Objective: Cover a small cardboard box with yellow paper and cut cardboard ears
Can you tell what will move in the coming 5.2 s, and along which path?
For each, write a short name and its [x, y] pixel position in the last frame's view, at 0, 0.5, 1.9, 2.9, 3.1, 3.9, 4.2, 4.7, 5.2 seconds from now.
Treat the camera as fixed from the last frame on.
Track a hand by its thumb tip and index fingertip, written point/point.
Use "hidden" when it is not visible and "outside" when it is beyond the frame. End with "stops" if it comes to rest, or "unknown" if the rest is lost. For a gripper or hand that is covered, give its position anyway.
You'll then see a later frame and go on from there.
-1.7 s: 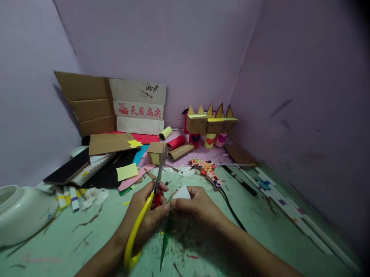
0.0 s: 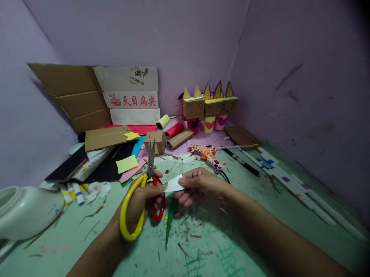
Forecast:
scissors with red and yellow handles: [149, 179] [145, 179] [143, 181] [145, 186] [149, 193] [144, 194] [145, 193] stops
small cardboard triangle with a white side: [175, 184] [175, 183] [177, 185] [198, 161] [196, 164] [196, 169] stops
left hand: [166, 187]/[159, 176] [166, 182]/[159, 175] [168, 186]/[158, 173] [151, 193]/[158, 167] [152, 204]/[164, 174] [157, 196]/[167, 176] [157, 194]/[166, 178] [154, 195]/[164, 183] [151, 197]/[162, 193]
right hand: [177, 184]/[176, 189] [175, 183]/[173, 187] [174, 193]/[175, 187] [189, 165]/[192, 164] [187, 171]/[186, 165] [184, 176]/[183, 170] [184, 178]/[188, 159] [184, 178]/[187, 146] [183, 179]/[185, 147]

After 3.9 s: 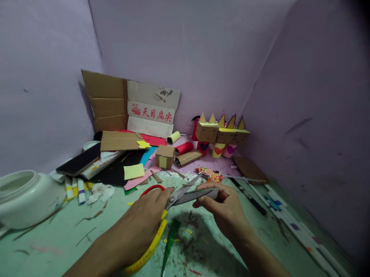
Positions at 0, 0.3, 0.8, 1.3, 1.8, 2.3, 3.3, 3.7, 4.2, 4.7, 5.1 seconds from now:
scissors with red and yellow handles: [165, 208] [165, 207] [164, 207] [163, 209] [155, 198] [141, 201] [132, 219] stops
small cardboard triangle with a white side: [209, 193] [209, 192] [208, 192] [208, 192] [207, 186] [202, 190] [175, 212] [179, 202] [174, 206] [179, 210] [177, 209]
left hand: [165, 213]/[177, 193] [166, 210]/[175, 195] [161, 210]/[172, 200] [158, 212]/[168, 210] [155, 200]/[163, 201] [145, 190]/[143, 180] [172, 197]/[165, 199] [176, 194]/[165, 205] [181, 206]/[170, 218] [186, 206]/[185, 196] [169, 217]/[155, 217]
right hand: [196, 198]/[195, 191] [196, 200]/[202, 181] [196, 200]/[201, 168] [196, 200]/[200, 169] [198, 190]/[199, 174] [195, 191]/[197, 184] [178, 216]/[179, 209] [182, 199]/[184, 198] [173, 215]/[178, 208] [178, 208]/[184, 208] [180, 209]/[185, 201]

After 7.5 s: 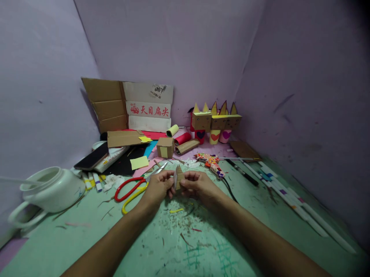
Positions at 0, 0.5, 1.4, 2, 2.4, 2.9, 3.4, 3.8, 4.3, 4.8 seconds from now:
small cardboard triangle with a white side: [179, 176] [184, 174] [180, 176] [182, 172] [186, 169] [183, 176] [184, 175] [185, 174] [183, 175] [181, 175]
left hand: [178, 177]/[178, 175] [177, 172]/[178, 179] [177, 177]/[176, 182] [182, 175]/[175, 184] [176, 179]/[175, 176] [177, 181]/[174, 179] stops
right hand: [179, 181]/[179, 181] [180, 179]/[182, 179] [181, 179]/[183, 174] [177, 180]/[185, 180] [184, 174]/[187, 178] [183, 182]/[184, 182] [185, 184]/[183, 180] [185, 184]/[186, 181] [183, 179]/[183, 181] [181, 181]/[181, 182]

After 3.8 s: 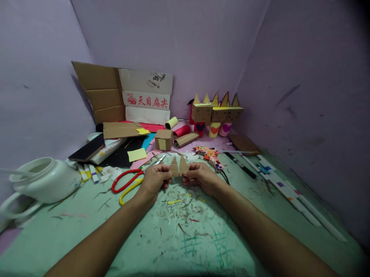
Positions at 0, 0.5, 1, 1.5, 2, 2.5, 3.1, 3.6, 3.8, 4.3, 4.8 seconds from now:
small cardboard triangle with a white side: [183, 166] [181, 167] [179, 167] [177, 171] [176, 169] [178, 169] [174, 181] stops
small cardboard triangle with a green side: [173, 167] [174, 168] [175, 168] [176, 172] [175, 169] [177, 169] [173, 182] stops
right hand: [183, 176]/[184, 173] [181, 171]/[181, 173] [179, 173]/[179, 174] [179, 175]/[174, 174] [178, 177]/[178, 173] [182, 176]/[181, 172] [179, 186]/[179, 181] [179, 186]/[179, 181] [179, 186]/[178, 182] [179, 187]/[176, 179] [174, 181]/[177, 182]

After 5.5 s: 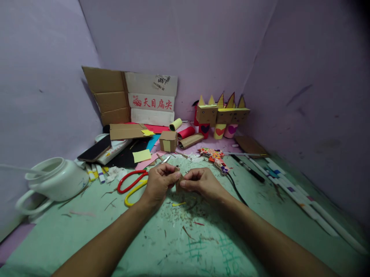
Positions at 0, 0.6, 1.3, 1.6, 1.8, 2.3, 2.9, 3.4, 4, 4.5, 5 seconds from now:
scissors with red and yellow handles: [142, 178] [142, 178] [142, 178] [142, 178] [142, 178] [142, 178] [142, 178] [142, 178] [148, 176] [151, 165] [162, 177]
small cardboard triangle with a white side: [179, 182] [179, 182] [177, 177] [177, 176] [183, 171] [177, 184] [184, 169] [182, 176] [186, 173] [187, 171] [193, 166]
small cardboard triangle with a green side: [178, 183] [178, 183] [176, 178] [177, 176] [183, 172] [176, 185] [184, 170] [182, 178] [185, 174] [187, 172] [193, 166]
left hand: [183, 174]/[178, 172] [182, 174]/[177, 174] [176, 167]/[169, 169] [176, 167]/[169, 169] [179, 170]/[173, 169] [172, 184]/[170, 188] [183, 176]/[182, 180] [181, 176]/[178, 174] [142, 187]/[151, 175] [153, 174]/[156, 169] [159, 188]/[167, 166]
right hand: [179, 184]/[184, 184] [179, 184]/[184, 186] [178, 188]/[181, 174] [179, 182]/[183, 178] [187, 175]/[189, 173] [188, 186]/[183, 191] [185, 172]/[187, 170] [183, 181]/[185, 175] [187, 174]/[191, 174] [189, 173]/[191, 174] [195, 169]/[197, 169]

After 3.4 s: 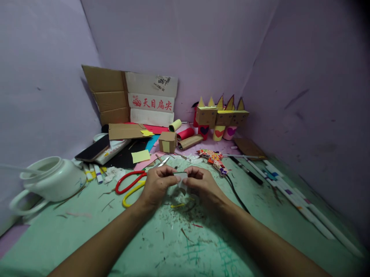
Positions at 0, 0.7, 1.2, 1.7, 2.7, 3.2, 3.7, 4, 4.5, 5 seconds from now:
scissors with red and yellow handles: [140, 179] [146, 177] [149, 166] [161, 177] [160, 186] [159, 186] [157, 187] [151, 175] [157, 186] [155, 188]
small cardboard triangle with a white side: [181, 178] [185, 174] [186, 172] [192, 167] [187, 174] stops
small cardboard triangle with a green side: [181, 179] [184, 175] [186, 173] [192, 168] [187, 175] stops
left hand: [180, 177]/[177, 176] [141, 188]/[150, 176] [152, 175]/[155, 170] [158, 189]/[166, 167] [157, 188]/[170, 174] [160, 187]/[169, 180] [158, 188]/[169, 185] [155, 179]/[158, 181] [157, 190]/[170, 175] [152, 188]/[166, 178]
right hand: [182, 182]/[184, 176] [186, 175]/[190, 175] [188, 174]/[190, 175] [194, 171]/[196, 170] [190, 177]/[188, 176] [190, 180]/[188, 178] [191, 180]/[187, 180] [189, 177]/[190, 176] [189, 176]/[190, 176] [188, 178]/[187, 180]

